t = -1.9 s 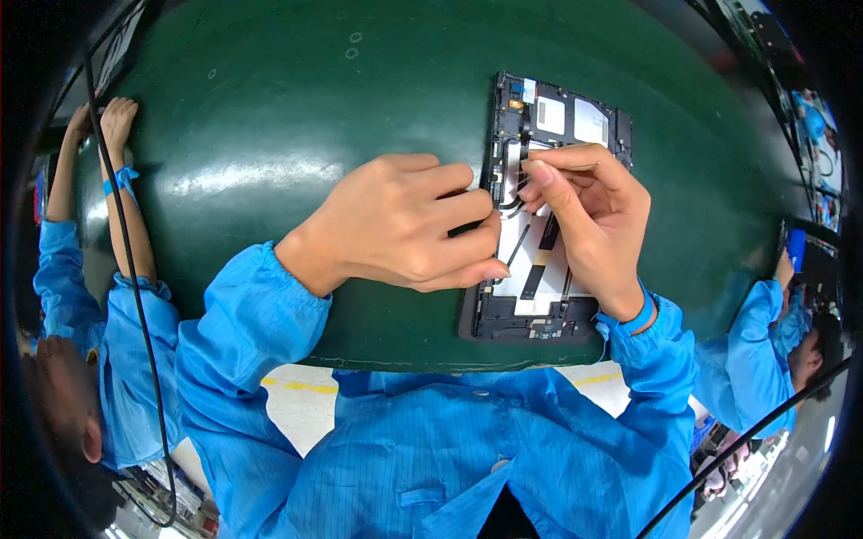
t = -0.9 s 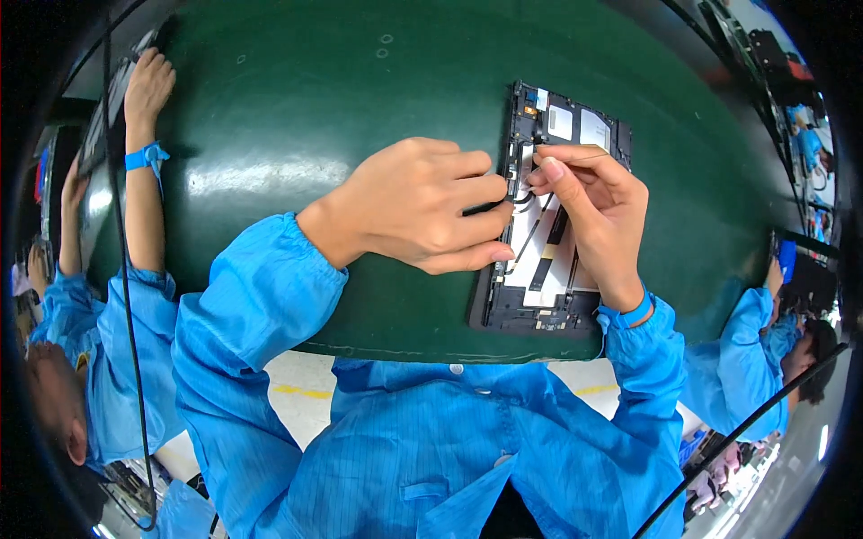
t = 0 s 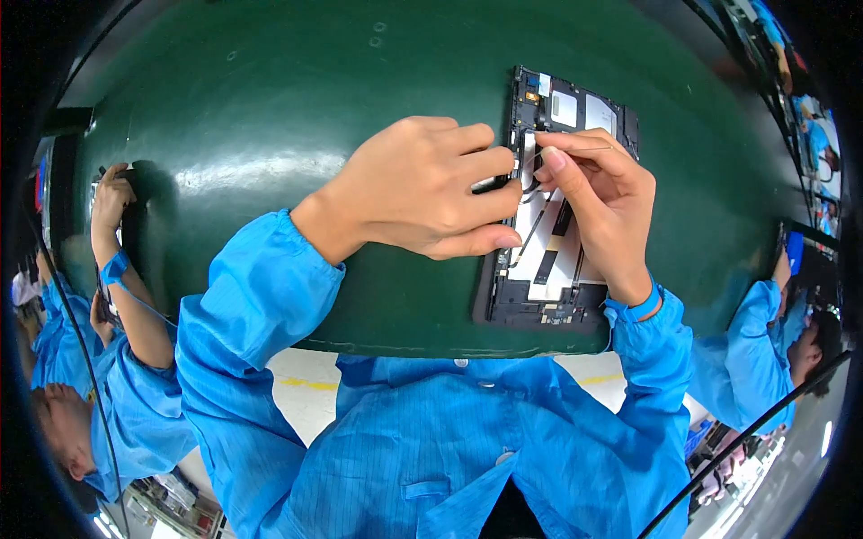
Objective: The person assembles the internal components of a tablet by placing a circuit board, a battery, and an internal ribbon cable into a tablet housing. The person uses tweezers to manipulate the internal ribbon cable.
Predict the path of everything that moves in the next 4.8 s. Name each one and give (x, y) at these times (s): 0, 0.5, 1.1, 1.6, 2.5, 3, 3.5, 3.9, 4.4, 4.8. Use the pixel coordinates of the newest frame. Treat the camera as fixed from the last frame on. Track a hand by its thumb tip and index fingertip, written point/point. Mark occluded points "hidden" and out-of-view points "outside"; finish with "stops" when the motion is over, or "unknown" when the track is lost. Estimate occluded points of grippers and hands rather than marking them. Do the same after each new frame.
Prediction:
open black tablet housing with silver panel: (560, 205) (572, 204) (567, 209) (561, 209) (524, 234) (561, 229) (565, 195) (560, 185) (564, 150) outside
left hand: (497, 245)/(507, 191) (487, 262)/(501, 186) (491, 219)/(503, 165) (495, 182)/(510, 136) (531, 176)/(519, 133) (572, 209)/(548, 163) (559, 345)/(582, 320) (552, 332)/(580, 304) (563, 280)/(576, 253) (542, 37)/(550, 10)
right hand: (549, 158)/(537, 137) (543, 160)/(530, 135) (546, 158)/(533, 135) (557, 115)/(548, 97) (573, 113)/(560, 89) (685, 103)/(680, 80) (661, 98)/(658, 79) (651, 99)/(646, 76) (658, 109)/(656, 80) (662, 99)/(665, 69)

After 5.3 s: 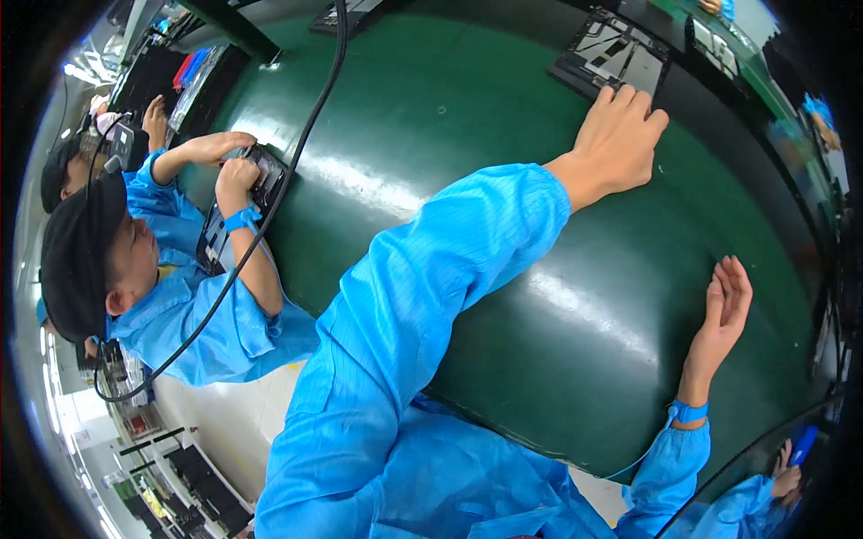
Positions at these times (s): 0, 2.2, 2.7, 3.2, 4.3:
open black tablet housing with silver panel: (615, 57) (585, 41) stops
right hand: (717, 284)/(732, 259) (721, 304)/(739, 277) (725, 311)/(742, 284) (727, 317)/(743, 292) (736, 323)/(749, 302)

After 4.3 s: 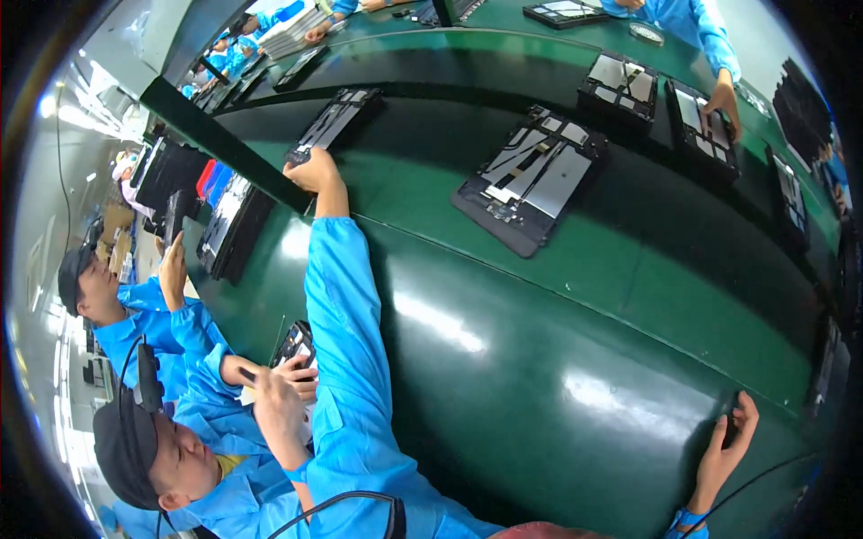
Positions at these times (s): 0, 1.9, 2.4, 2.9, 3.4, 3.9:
open black tablet housing with silver panel: (333, 127) (716, 531) outside outside outside outside
thin black antenna wire: hidden (670, 408) (684, 434) (694, 455) (683, 470) (683, 475)
left hand: (312, 148)/(289, 164) outside (675, 436)/(685, 420) (630, 480)/(686, 446) (627, 482)/(690, 445) (624, 485)/(690, 443)
right hand: (725, 421)/(741, 397) (731, 415)/(745, 384) (720, 436)/(725, 435) (710, 448)/(713, 435) (705, 472)/(711, 471) (703, 474)/(708, 476)

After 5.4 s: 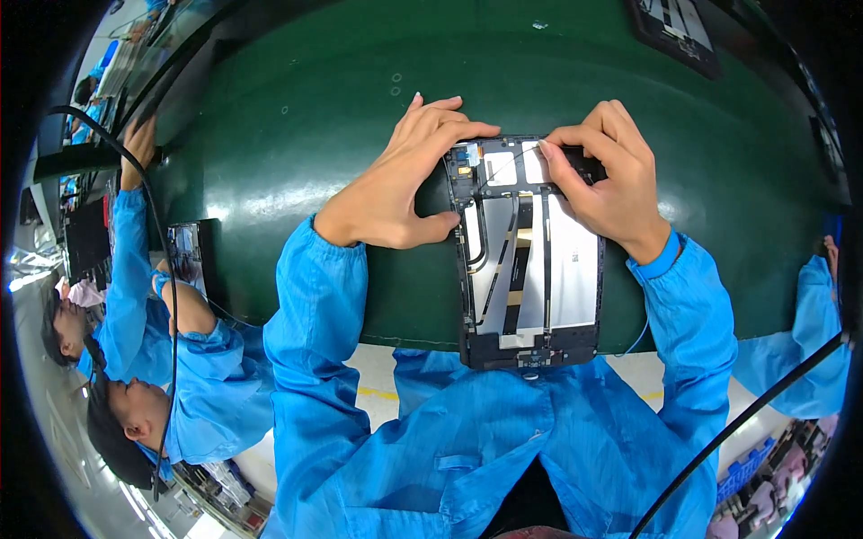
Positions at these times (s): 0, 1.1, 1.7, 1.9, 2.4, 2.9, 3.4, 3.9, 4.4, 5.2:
thin black antenna wire: (507, 164) (511, 164) (509, 163) (509, 163) (509, 163) (510, 163) (511, 180) (508, 187) (517, 190) hidden
left hand: (436, 214)/(494, 133) (439, 215)/(500, 131) (441, 211)/(498, 132) (440, 213)/(498, 133) (439, 215)/(500, 134) (441, 214)/(503, 135) (436, 204)/(504, 132) (443, 201)/(482, 140) (445, 214)/(466, 162) (446, 246)/(457, 213)

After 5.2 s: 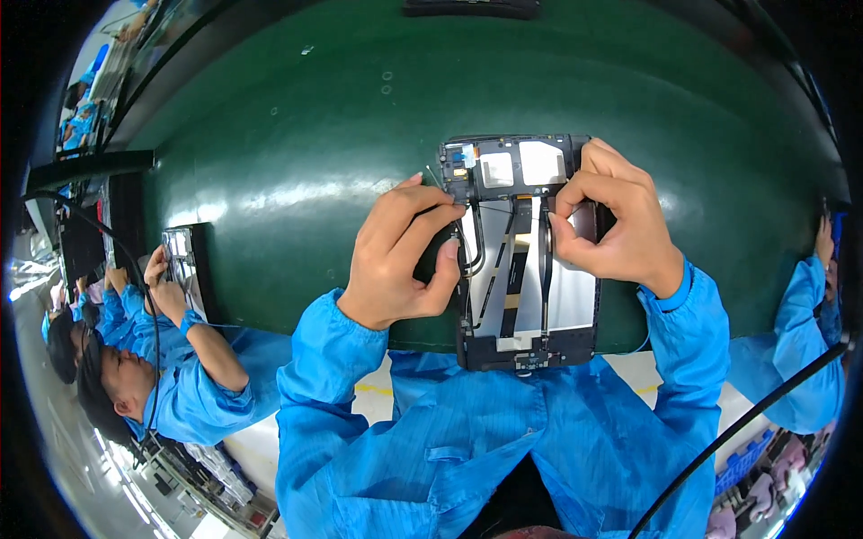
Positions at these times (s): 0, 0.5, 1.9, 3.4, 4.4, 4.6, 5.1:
left hand: (445, 245)/(456, 211) (477, 255)/(467, 209) (537, 264)/(558, 219) (549, 246)/(557, 208) (548, 243)/(557, 205) (547, 239)/(557, 203) (552, 254)/(553, 203)
right hand: (565, 224)/(575, 216) (564, 221)/(572, 213) (584, 196)/(593, 194) (555, 170)/(558, 161) (539, 175)/(543, 164) stops

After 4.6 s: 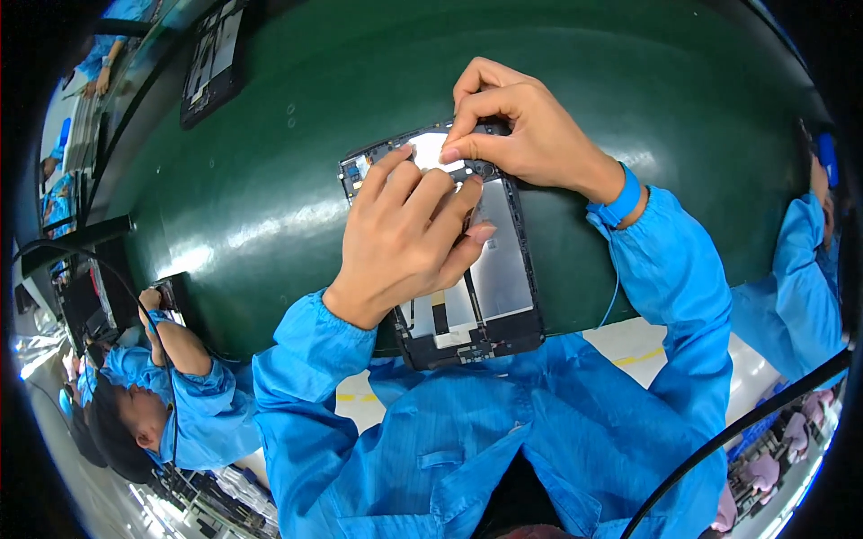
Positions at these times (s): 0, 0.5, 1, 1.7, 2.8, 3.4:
left hand: (474, 224)/(477, 184) (482, 239)/(472, 185) (478, 212)/(471, 177) (382, 300)/(387, 274) (399, 349)/(393, 319) (401, 330)/(387, 296)
right hand: (449, 159)/(456, 143) (449, 157)/(456, 142) (453, 150)/(456, 141) (431, 263)/(412, 257) (393, 280)/(376, 273) (421, 255)/(379, 250)

